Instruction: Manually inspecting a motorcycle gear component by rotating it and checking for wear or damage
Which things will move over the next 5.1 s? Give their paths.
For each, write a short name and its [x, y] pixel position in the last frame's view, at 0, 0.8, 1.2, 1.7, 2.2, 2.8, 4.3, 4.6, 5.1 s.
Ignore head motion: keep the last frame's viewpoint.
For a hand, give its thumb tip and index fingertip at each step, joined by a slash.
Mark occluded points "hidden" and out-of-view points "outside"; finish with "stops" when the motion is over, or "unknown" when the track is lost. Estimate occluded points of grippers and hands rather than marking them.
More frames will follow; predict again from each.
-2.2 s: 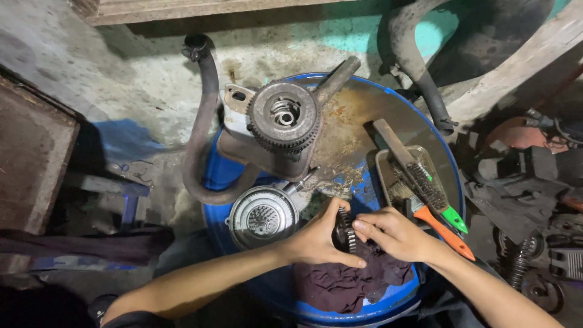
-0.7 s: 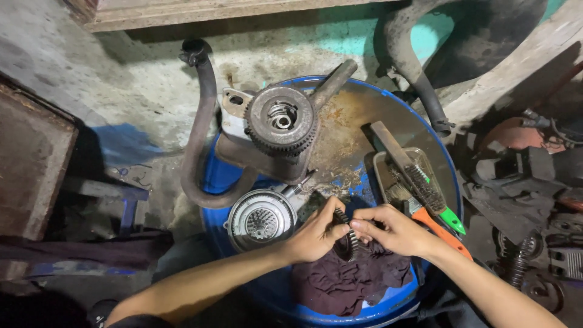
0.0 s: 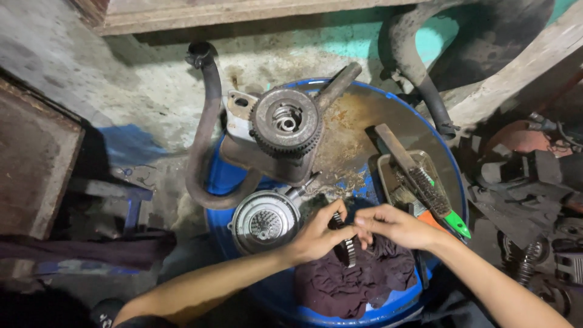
small toothed metal ring gear: [345, 240] [348, 242] [347, 244] [353, 240] [320, 213] [320, 217] [311, 224] [317, 228] [325, 241]
left hand: [371, 237]/[354, 231] [355, 229]/[348, 223] [357, 231]/[348, 227] [362, 269]/[355, 213] [318, 196]/[332, 173] [329, 194]/[353, 194] [299, 194]/[324, 193] [299, 198]/[323, 193] [313, 215]/[341, 211]
right hand: [356, 220]/[354, 240] [353, 226]/[366, 249] [356, 219]/[366, 241] [366, 202]/[351, 199] [362, 203]/[359, 196] [362, 201]/[351, 193] [325, 245]/[326, 245] [313, 253]/[313, 254] [333, 230]/[331, 227]

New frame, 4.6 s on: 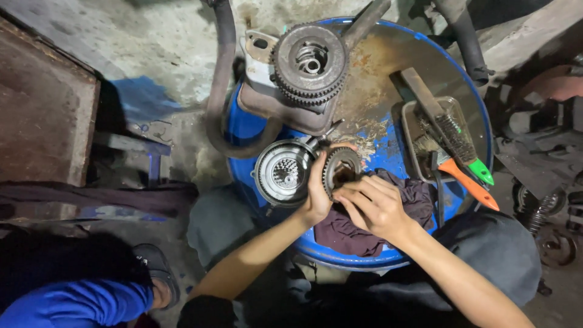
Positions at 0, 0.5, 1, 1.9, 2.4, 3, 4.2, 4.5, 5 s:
small toothed metal ring gear: [341, 172] [349, 184] [341, 176] [348, 180] [347, 182] [349, 184] [351, 187] [348, 182] [347, 183]
left hand: [322, 143]/[345, 139] [337, 160]/[365, 157] [324, 149]/[356, 152] [341, 157]/[367, 157] [336, 153]/[361, 156] [345, 159]/[366, 160] [341, 167]/[367, 162] [332, 164]/[361, 161] [334, 156]/[362, 158]
right hand: [339, 193]/[338, 195] [358, 172]/[356, 170] [352, 198]/[356, 201] [347, 192]/[343, 192] [355, 205]/[359, 204] [368, 181]/[376, 173] [360, 172]/[382, 173] [343, 197]/[364, 213] [367, 193]/[384, 188]

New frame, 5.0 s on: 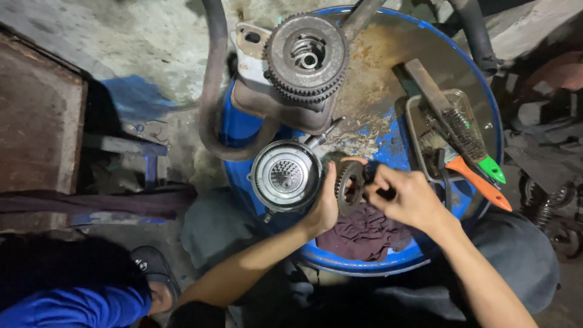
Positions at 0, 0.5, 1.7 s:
left hand: [334, 158]/[364, 158] [333, 164]/[366, 163] [346, 170]/[369, 162]
right hand: [370, 196]/[388, 191] [349, 203]/[375, 221] [364, 185]/[382, 185]

